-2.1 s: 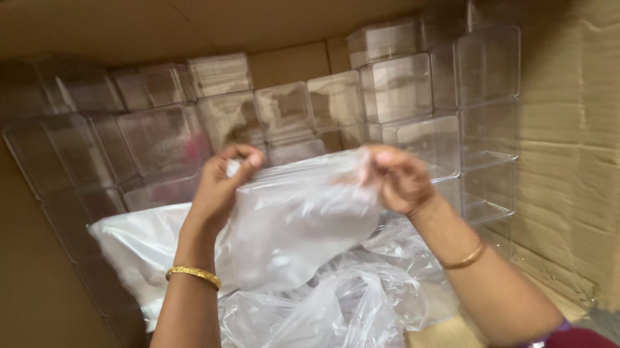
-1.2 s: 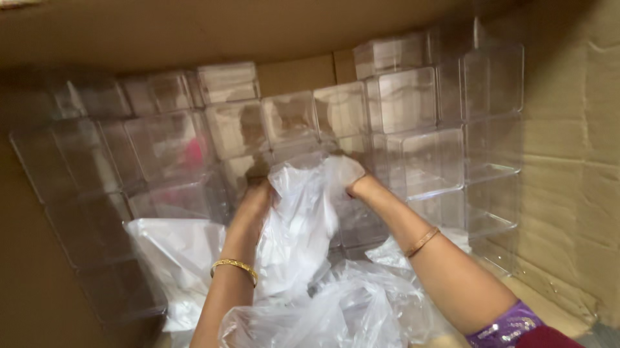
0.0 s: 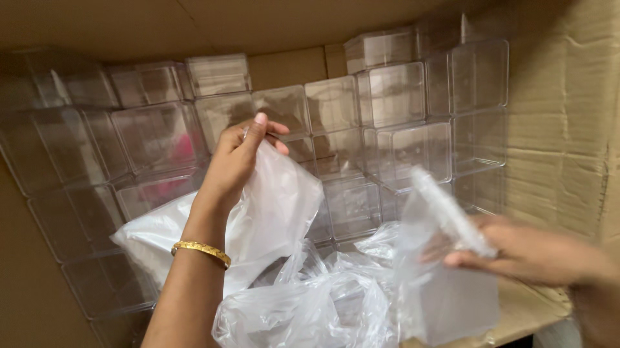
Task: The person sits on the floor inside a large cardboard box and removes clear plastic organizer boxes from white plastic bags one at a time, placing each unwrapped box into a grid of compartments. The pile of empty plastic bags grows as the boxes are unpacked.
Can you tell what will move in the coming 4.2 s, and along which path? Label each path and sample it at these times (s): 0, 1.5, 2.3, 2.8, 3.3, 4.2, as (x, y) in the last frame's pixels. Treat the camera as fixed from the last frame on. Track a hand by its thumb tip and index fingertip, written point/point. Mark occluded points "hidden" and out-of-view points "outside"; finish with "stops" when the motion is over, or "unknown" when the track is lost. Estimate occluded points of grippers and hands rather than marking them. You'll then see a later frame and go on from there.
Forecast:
stack of white plastic bags: (199, 232) (189, 252) (184, 275) (167, 317) (213, 197) (259, 219)
clear plastic box: (281, 109) (286, 124) (302, 167) (303, 195) (338, 248) hidden
thin white plastic bag: (279, 203) (294, 183) (303, 210) (303, 224) (338, 209) hidden
left hand: (263, 116)/(285, 134) (255, 125)/(248, 124) (261, 153)/(273, 156) (264, 178)/(272, 187) (331, 80)/(320, 95) (280, 96)/(309, 105)
right hand: (450, 265)/(428, 261) (315, 104)/(310, 96) (333, 138)/(327, 140) (325, 154)/(316, 158) (347, 184)/(350, 195) (340, 150)/(336, 133)

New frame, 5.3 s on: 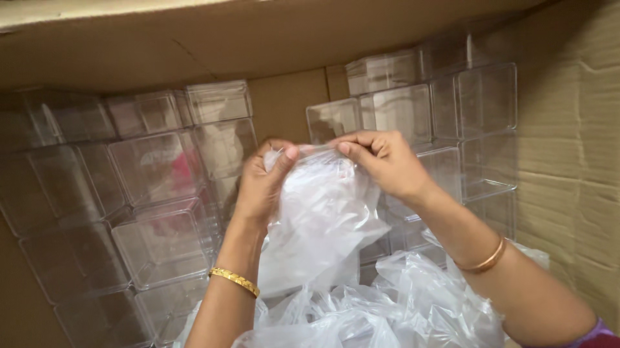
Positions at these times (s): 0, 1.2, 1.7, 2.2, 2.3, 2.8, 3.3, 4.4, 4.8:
stack of white plastic bags: (281, 271) (291, 257) (256, 298) (234, 312) (234, 272) outside outside outside outside
clear plastic box: (334, 121) (314, 141) (296, 192) (327, 289) outside outside outside outside outside
thin white plastic bag: (325, 213) (319, 196) (298, 230) (303, 240) (317, 267) (413, 334) outside outside outside
bunch of bagged clear boxes: (387, 314) (387, 314) (387, 314) (387, 314) (387, 314) (387, 314) (387, 314) (355, 334) (358, 339)
left hand: (289, 155)/(293, 158) (270, 125)/(273, 128) (254, 169)/(253, 163) (283, 98)/(278, 120) (308, 88)/(289, 115) (185, 304)/(170, 266) outside/(251, 276) (316, 294)/(322, 253) (323, 306)/(334, 288)
right hand: (340, 145)/(330, 144) (354, 120)/(335, 103) (313, 149)/(312, 149) (314, 196)/(311, 202) (325, 210)/(315, 228) (441, 347)/(411, 343) (464, 319)/(449, 315) (347, 298)/(329, 245) (367, 311)/(366, 270)

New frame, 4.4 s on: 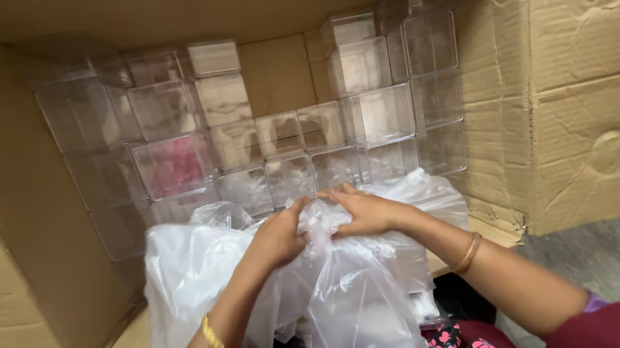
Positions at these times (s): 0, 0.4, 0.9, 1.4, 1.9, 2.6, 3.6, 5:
stack of white plastic bags: (194, 280) (204, 274) (203, 277) (185, 315) (152, 306) (131, 280) (223, 246) hidden
clear plastic box: (368, 324) (361, 324) (364, 322) (332, 333) (328, 331) hidden hidden hidden
thin white plastic bag: (358, 295) (357, 293) (360, 287) (329, 304) (324, 302) hidden hidden hidden
bunch of bagged clear boxes: (334, 256) (335, 255) (341, 254) (328, 257) (315, 258) (293, 256) outside hidden
left hand: (305, 234)/(310, 200) (310, 242)/(320, 229) (318, 234)/(320, 219) (208, 260)/(206, 232) (219, 239)/(222, 221) (234, 227)/(233, 209) (319, 209)/(320, 201) (397, 207)/(389, 187)
right hand: (332, 237)/(317, 195) (347, 242)/(346, 209) (343, 248)/(324, 219) (325, 245)/(315, 234) (310, 253)/(295, 232) (291, 241)/(283, 235) outside (582, 198)/(588, 196)

